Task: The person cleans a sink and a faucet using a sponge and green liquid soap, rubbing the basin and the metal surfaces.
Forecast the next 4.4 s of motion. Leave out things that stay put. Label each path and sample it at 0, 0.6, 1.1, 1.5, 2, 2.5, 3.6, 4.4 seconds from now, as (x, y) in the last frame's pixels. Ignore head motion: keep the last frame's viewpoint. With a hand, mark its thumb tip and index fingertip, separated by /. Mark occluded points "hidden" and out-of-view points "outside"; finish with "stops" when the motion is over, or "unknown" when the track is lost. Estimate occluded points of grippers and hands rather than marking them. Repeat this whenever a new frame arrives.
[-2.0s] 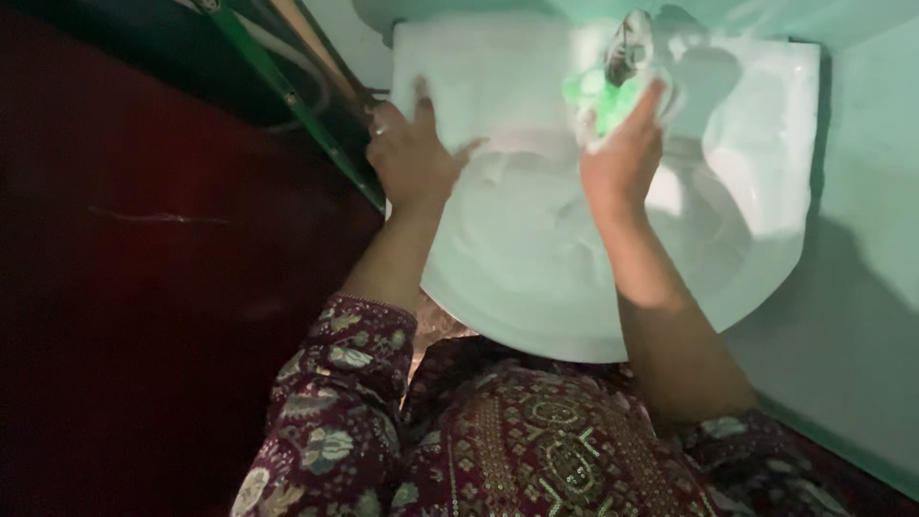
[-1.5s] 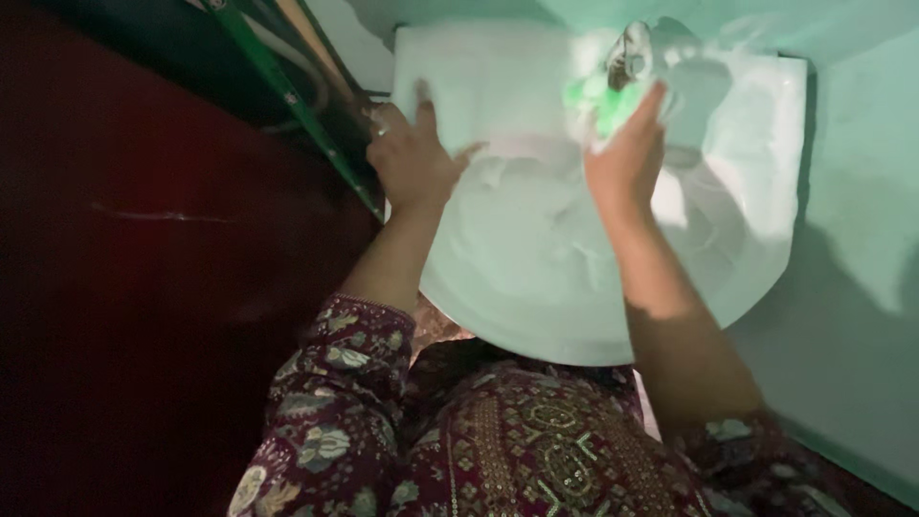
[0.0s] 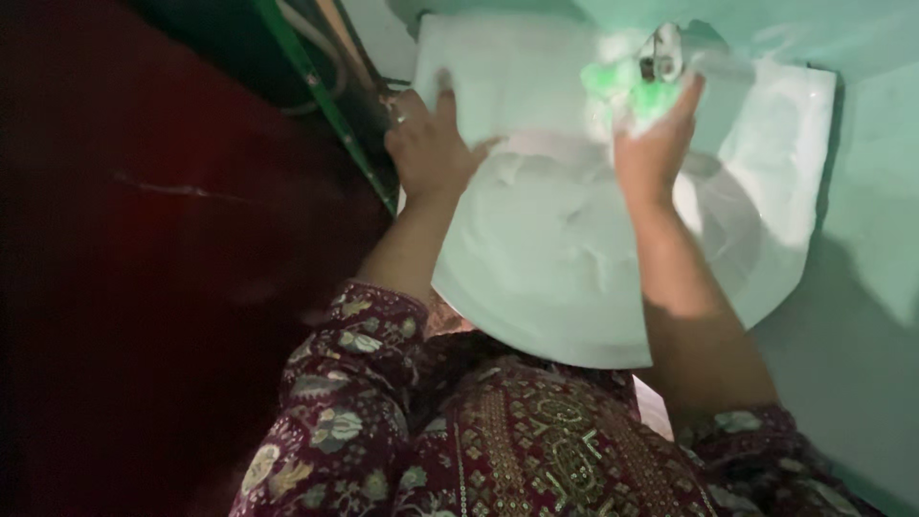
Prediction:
green soapy scrubbing sponge: (635, 93) (629, 83) (617, 73) (620, 74) (694, 147) (628, 120) (625, 99) (629, 115)
right hand: (618, 101)/(701, 67) (626, 95)/(654, 77) (619, 83)/(672, 49) (623, 77)/(709, 41) (692, 159)/(728, 119) (596, 134)/(660, 91) (606, 104)/(684, 64) (609, 129)/(687, 90)

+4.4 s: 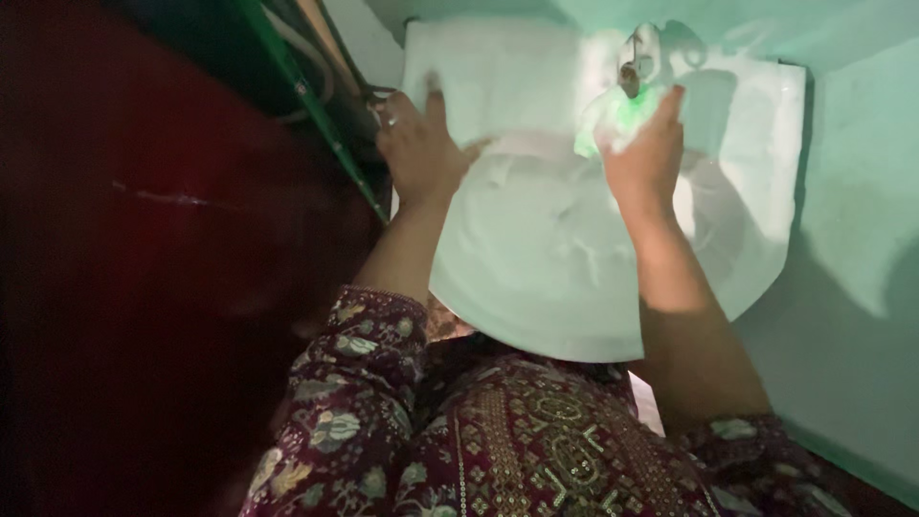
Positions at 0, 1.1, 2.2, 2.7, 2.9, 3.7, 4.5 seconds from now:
green soapy scrubbing sponge: (622, 115) (604, 84) (608, 112) (609, 104) (608, 115) (606, 114) (601, 107)
right hand: (603, 129)/(678, 89) (617, 64)/(668, 28) (598, 126)/(672, 75) (599, 110)/(673, 59) (596, 123)/(658, 72) (596, 129)/(654, 82) (601, 104)/(635, 63)

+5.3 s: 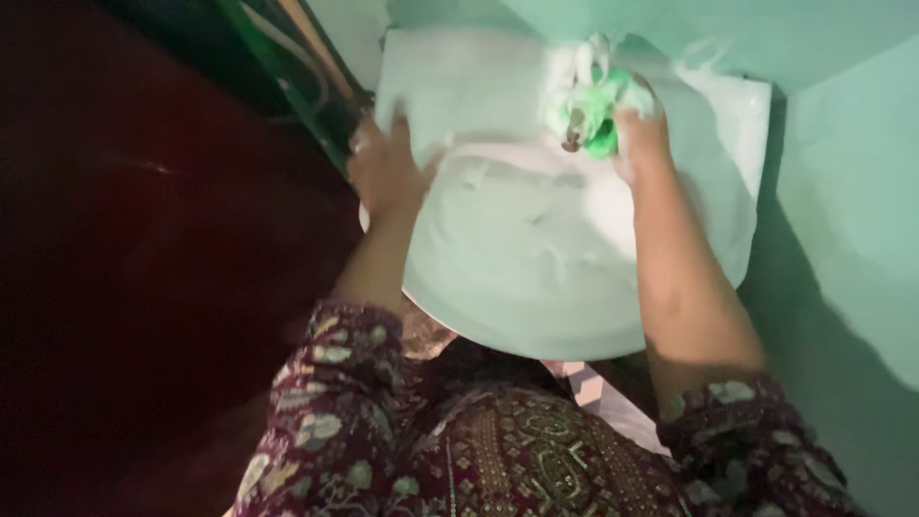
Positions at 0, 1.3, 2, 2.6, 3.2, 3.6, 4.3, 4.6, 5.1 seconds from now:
green soapy scrubbing sponge: (597, 109) (687, 119) (618, 134) (660, 111) (608, 247) (452, 237) (453, 258) (628, 225) (568, 242)
left hand: (442, 151)/(396, 98) (426, 171)/(388, 121) (425, 169)/(386, 118) (426, 169)/(386, 121) (408, 206)/(390, 159) (414, 234)/(392, 189) (425, 239)/(419, 233) (427, 235)/(417, 228) (421, 230)/(408, 221)
right hand: (613, 103)/(616, 81) (677, 152)/(678, 119) (580, 171)/(576, 142) (633, 162)/(635, 121) (583, 266)/(584, 248) (451, 266)/(450, 238) (454, 279)/(457, 251) (613, 267)/(605, 246) (542, 271)/(538, 263)

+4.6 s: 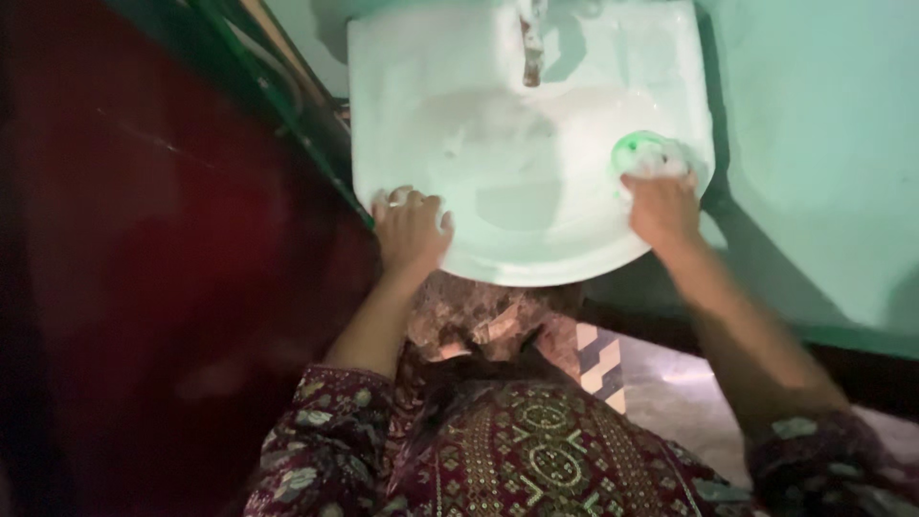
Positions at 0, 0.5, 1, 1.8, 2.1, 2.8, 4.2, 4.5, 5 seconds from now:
green soapy scrubbing sponge: (646, 158) (587, 189) (586, 197) (472, 231) (535, 129) (574, 180) (647, 107) (535, 208) (574, 178)
left hand: (447, 216)/(435, 211) (440, 211)/(425, 206) (432, 205)/(425, 197) (425, 201)/(422, 196) (423, 206)/(422, 203) (422, 206)/(420, 203) stops
right hand: (638, 203)/(625, 184) (566, 223)/(560, 216) (551, 223)/(555, 225) (503, 251)/(490, 240) (532, 154)/(532, 152) (577, 215)/(564, 190) (635, 156)/(633, 132) (524, 263)/(522, 225) (538, 235)/(543, 228)

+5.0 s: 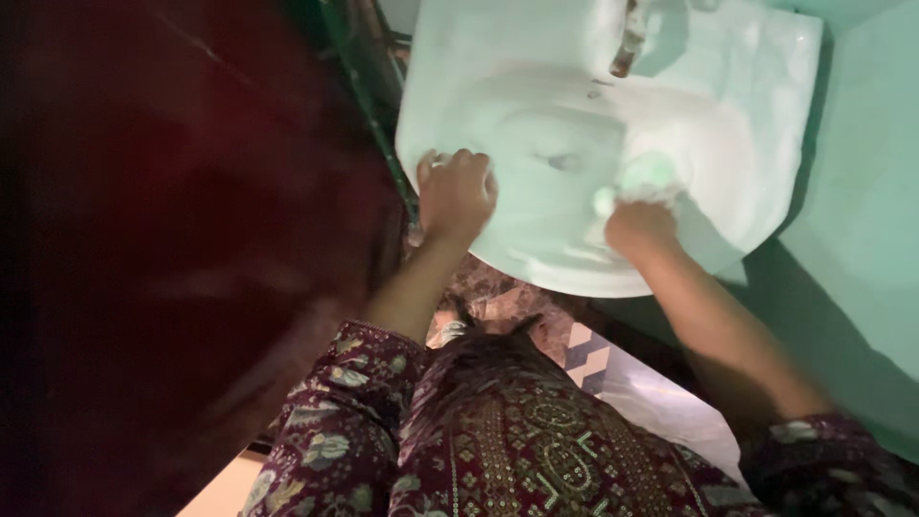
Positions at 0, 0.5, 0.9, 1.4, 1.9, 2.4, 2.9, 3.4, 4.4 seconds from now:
green soapy scrubbing sponge: (642, 182) (651, 156) (515, 211) (503, 170) (625, 189) (686, 165) (624, 181) (528, 211) (551, 184)
left hand: (487, 172)/(483, 170) (513, 176)/(500, 146) (514, 178)/(497, 139) (514, 174)/(500, 148) (514, 167)/(498, 153) (512, 166)/(497, 158) (508, 162)/(494, 156) (512, 162)/(495, 155) (517, 164)/(502, 160)
right hand: (588, 232)/(593, 226) (590, 203)/(595, 176) (528, 223)/(527, 199) (501, 205)/(508, 204) (600, 226)/(606, 217) (663, 207)/(661, 183) (587, 235)/(574, 202) (535, 236)/(549, 220) (531, 233)/(550, 221)

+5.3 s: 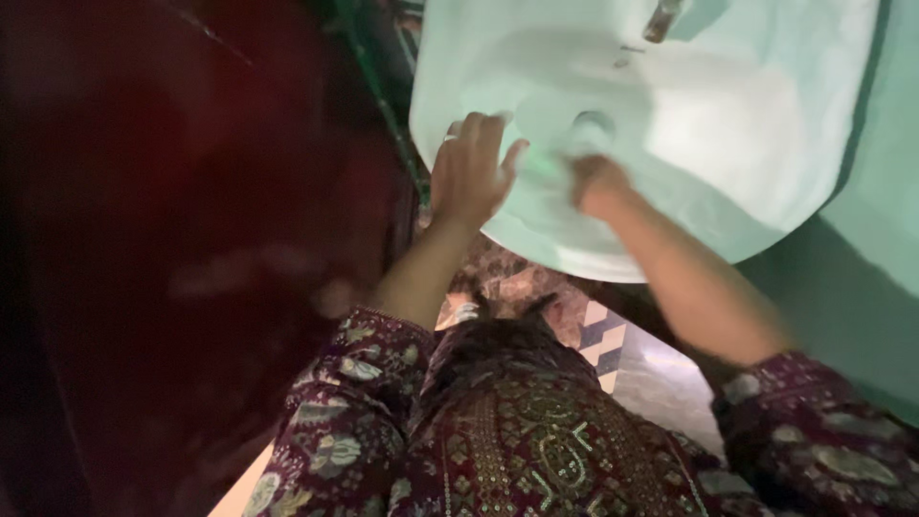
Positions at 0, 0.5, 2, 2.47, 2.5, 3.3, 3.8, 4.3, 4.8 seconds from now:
green soapy scrubbing sponge: (560, 164) (513, 153) (617, 123) (509, 69) (513, 65) (602, 192) (808, 53) (679, 195) (596, 192)
right hand: (580, 191)/(562, 156) (510, 200)/(516, 175) (619, 147)/(623, 137) (527, 110)/(514, 82) (530, 101)/(515, 75) (611, 216)/(608, 184) (781, 102)/(789, 46) (634, 225)/(658, 212) (604, 216)/(605, 176)

